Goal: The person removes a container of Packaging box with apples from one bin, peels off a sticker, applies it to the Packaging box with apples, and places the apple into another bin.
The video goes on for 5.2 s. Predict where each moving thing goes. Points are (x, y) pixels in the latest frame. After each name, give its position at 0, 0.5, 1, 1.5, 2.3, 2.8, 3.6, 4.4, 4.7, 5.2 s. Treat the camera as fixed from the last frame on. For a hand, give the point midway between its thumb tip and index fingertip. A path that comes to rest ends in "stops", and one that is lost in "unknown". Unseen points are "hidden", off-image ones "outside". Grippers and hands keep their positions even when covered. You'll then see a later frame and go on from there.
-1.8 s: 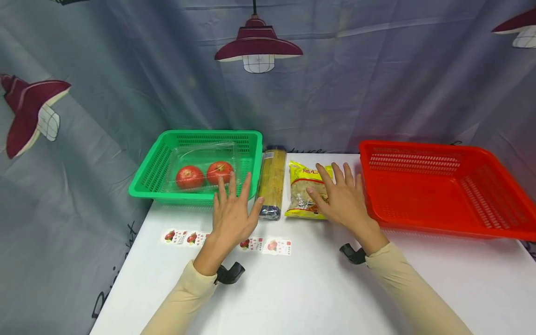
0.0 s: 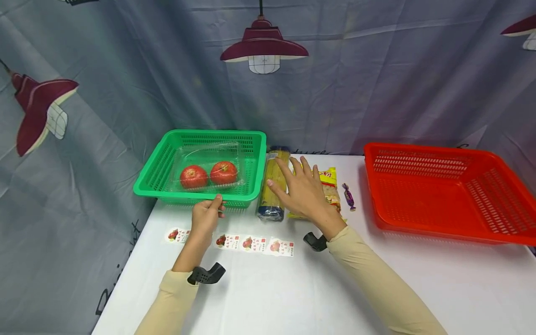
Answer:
right hand: (276, 170) (257, 170) (240, 171) (230, 167) (224, 158) (226, 159) (230, 163) (230, 161) (232, 158) (231, 156)

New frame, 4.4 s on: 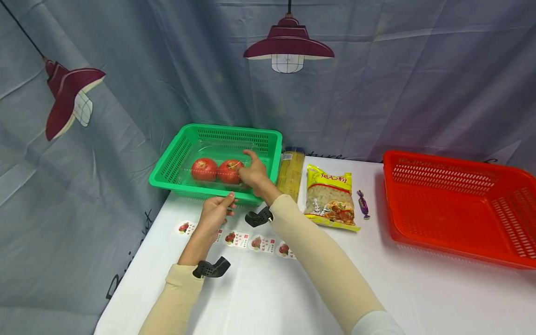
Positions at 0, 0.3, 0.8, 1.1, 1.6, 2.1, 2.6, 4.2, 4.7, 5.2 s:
clear plastic box with two apples: (219, 163) (219, 161) (218, 159) (216, 158) (219, 156) (218, 157) (219, 156) (255, 182) (267, 197) (284, 216)
right hand: (246, 159) (247, 156) (247, 154) (246, 152) (250, 151) (251, 151) (255, 152) (304, 182) (321, 198) (341, 215)

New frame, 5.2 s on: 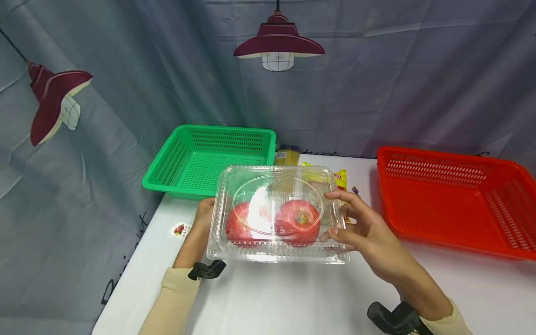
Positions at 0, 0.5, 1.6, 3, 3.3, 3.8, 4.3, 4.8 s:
clear plastic box with two apples: (277, 215) (297, 238) (333, 260) (337, 265) stops
white strip of apple stickers: (182, 230) (182, 230) (182, 230) (182, 230) (182, 230) (235, 240) (234, 239) (225, 243)
right hand: (333, 213) (359, 237) (384, 263) (388, 269) stops

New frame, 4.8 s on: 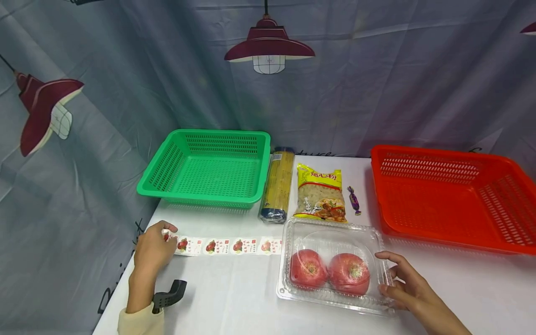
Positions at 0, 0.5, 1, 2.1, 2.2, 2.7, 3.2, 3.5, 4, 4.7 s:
white strip of apple stickers: (219, 247) (224, 232) (222, 214) (270, 217) (276, 219) (289, 237) (286, 239) (287, 238) (286, 237) (282, 237)
single apple sticker: (167, 235) (171, 223) (181, 196) (274, 190) (282, 193) (299, 212) (298, 219) (300, 221) stops
left hand: (178, 235) (185, 218) (187, 193) (274, 191) (281, 193) (299, 212) (304, 216) (304, 214) (304, 212) (298, 206)
right hand: (384, 269) (385, 269) (383, 270) (353, 225) (345, 217) (317, 201) (319, 207) (322, 208) (326, 210) (328, 213)

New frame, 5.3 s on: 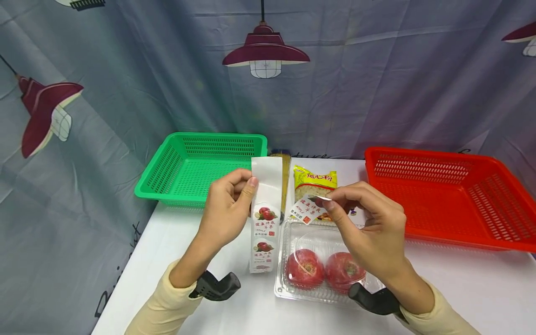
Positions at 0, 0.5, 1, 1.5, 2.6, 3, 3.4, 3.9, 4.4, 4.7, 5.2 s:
white strip of apple stickers: (265, 217) (232, 223) (210, 227) (204, 235) (204, 247) (213, 248) stops
single apple sticker: (307, 209) (313, 209) (317, 209) (322, 211) (328, 214) (331, 216) (336, 221) (340, 234) (338, 252) stops
left hand: (265, 182) (222, 175) (184, 190) (156, 216) (151, 237) (160, 237) (160, 238) (159, 242) (158, 241) (160, 242) (166, 245)
right hand: (335, 202) (338, 202) (340, 202) (342, 203) (347, 207) (352, 208) (354, 212) (355, 225) (346, 241) (342, 246) (340, 245)

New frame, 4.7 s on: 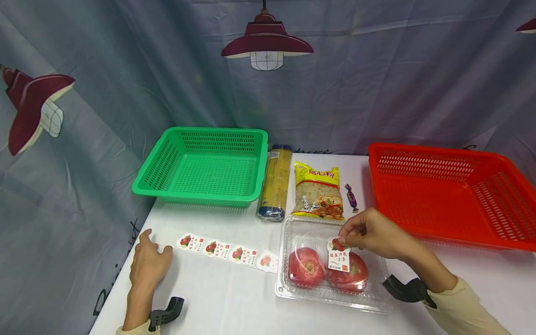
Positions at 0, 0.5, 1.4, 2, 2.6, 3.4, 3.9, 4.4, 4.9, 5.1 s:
left hand: (159, 241) (165, 243) (191, 235) (243, 256) (279, 256) (297, 255) stops
right hand: (346, 246) (343, 245) (344, 244) (337, 263) (351, 269) (342, 252) (342, 273) (345, 270) (374, 245) (383, 243)

